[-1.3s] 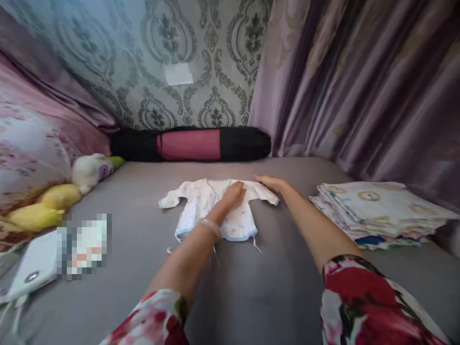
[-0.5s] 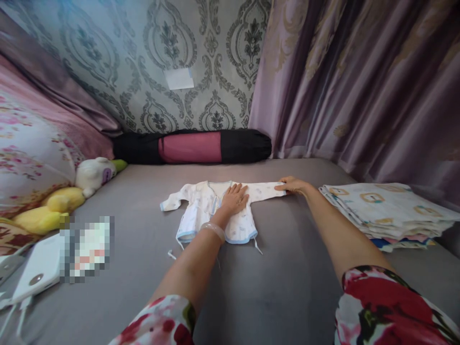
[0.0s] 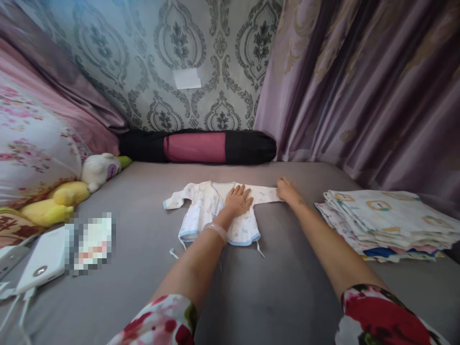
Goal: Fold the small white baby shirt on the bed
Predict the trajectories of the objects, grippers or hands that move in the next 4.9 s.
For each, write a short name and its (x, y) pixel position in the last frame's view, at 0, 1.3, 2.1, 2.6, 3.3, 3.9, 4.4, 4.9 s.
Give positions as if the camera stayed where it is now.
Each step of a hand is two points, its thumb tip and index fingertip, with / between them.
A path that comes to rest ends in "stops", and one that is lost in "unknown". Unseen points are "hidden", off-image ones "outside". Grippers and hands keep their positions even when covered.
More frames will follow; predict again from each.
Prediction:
left hand: (252, 199)/(250, 190) (169, 190)/(172, 190) (172, 196)/(171, 196) (162, 189)/(163, 189) (171, 211)/(168, 213) (182, 231)/(183, 224) (177, 238)/(178, 228) (215, 230)/(220, 229)
right hand: (275, 189)/(273, 185) (230, 191)/(233, 183) (197, 194)/(200, 185) (195, 195)/(197, 186) (236, 192)/(233, 188) (254, 235)/(253, 220) (260, 241)/(256, 231) (223, 231)/(221, 231)

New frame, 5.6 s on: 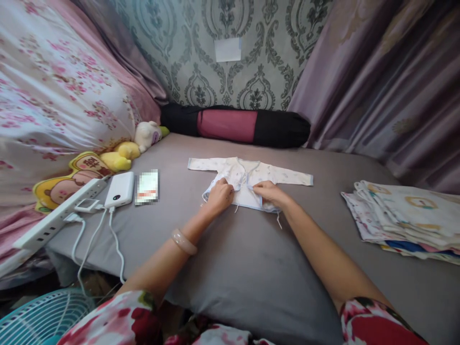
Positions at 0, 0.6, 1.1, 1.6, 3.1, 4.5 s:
left hand: (232, 192)/(233, 194) (245, 201)/(245, 203) (235, 191)/(239, 188) (243, 195)/(244, 195) (241, 196)/(241, 185) (245, 198)/(242, 187)
right hand: (254, 192)/(252, 194) (245, 190)/(243, 189) (251, 201)/(238, 195) (262, 199)/(260, 198) (244, 162)/(244, 166) (258, 168)/(261, 163)

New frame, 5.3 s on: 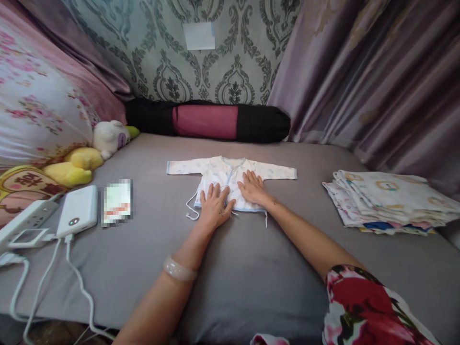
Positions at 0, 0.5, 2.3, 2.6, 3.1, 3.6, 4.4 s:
left hand: (233, 201)/(229, 189) (231, 205)/(226, 191) (261, 178)/(256, 171) (264, 179)/(258, 164) (248, 176)/(247, 166) (215, 176)/(215, 169) (184, 168)/(186, 166)
right hand: (239, 182)/(244, 173) (240, 215)/(237, 199) (291, 164)/(290, 162) (285, 156)/(282, 152) (260, 155)/(257, 153) (232, 161)/(238, 159) (231, 167)/(232, 161)

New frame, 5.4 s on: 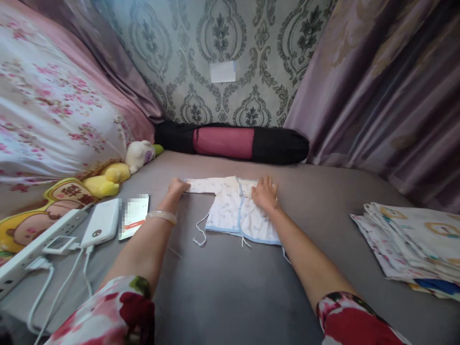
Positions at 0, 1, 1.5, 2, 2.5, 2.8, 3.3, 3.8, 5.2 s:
right hand: (252, 185)/(259, 180) (238, 179)/(236, 178) (253, 178)/(247, 184) (252, 186)/(254, 182) (245, 192)/(244, 183) (244, 195)/(243, 185) (246, 217)/(245, 202) (245, 223)/(243, 208) (286, 247)/(272, 242)

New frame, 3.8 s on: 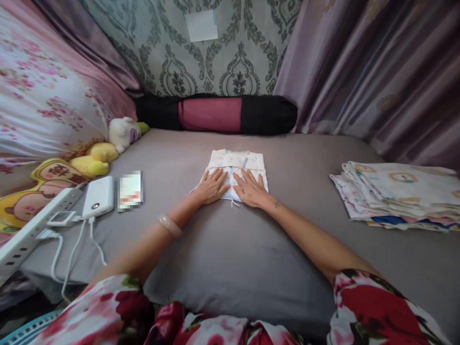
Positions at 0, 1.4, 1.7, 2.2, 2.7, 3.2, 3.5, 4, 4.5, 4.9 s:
small white baby shirt: (235, 176) (235, 177) (236, 176) (236, 166) stops
left hand: (229, 187)/(228, 175) (203, 198)/(206, 201) (204, 195)/(206, 194) (203, 172)/(207, 171) (210, 153)/(214, 151) (213, 154)/(212, 151) (215, 151)/(213, 146) (233, 159)/(233, 155) stops
right hand: (234, 189)/(233, 177) (271, 205)/(259, 203) (270, 201)/(257, 197) (268, 176)/(263, 172) (265, 155)/(264, 151) (265, 157)/(266, 154) (263, 152)/(262, 152) (235, 161)/(234, 154) (239, 159)/(238, 152) (240, 161)/(240, 154)

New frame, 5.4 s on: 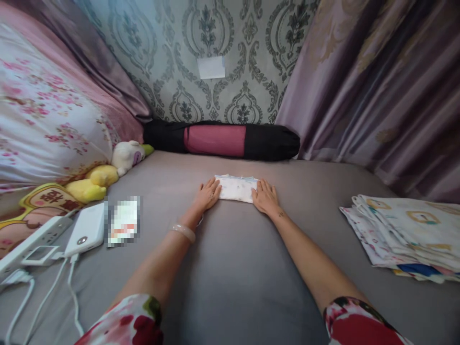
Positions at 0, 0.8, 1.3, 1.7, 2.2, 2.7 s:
left hand: (220, 187)/(220, 182) (216, 185)/(218, 182) (215, 185)/(217, 181) (214, 185)/(216, 181) (209, 180)/(214, 178) (209, 179)/(214, 178)
right hand: (254, 190)/(259, 182) (243, 185)/(244, 179) (231, 186)/(233, 180) (223, 185)/(225, 177) (218, 184)/(222, 177) (211, 185)/(214, 176)

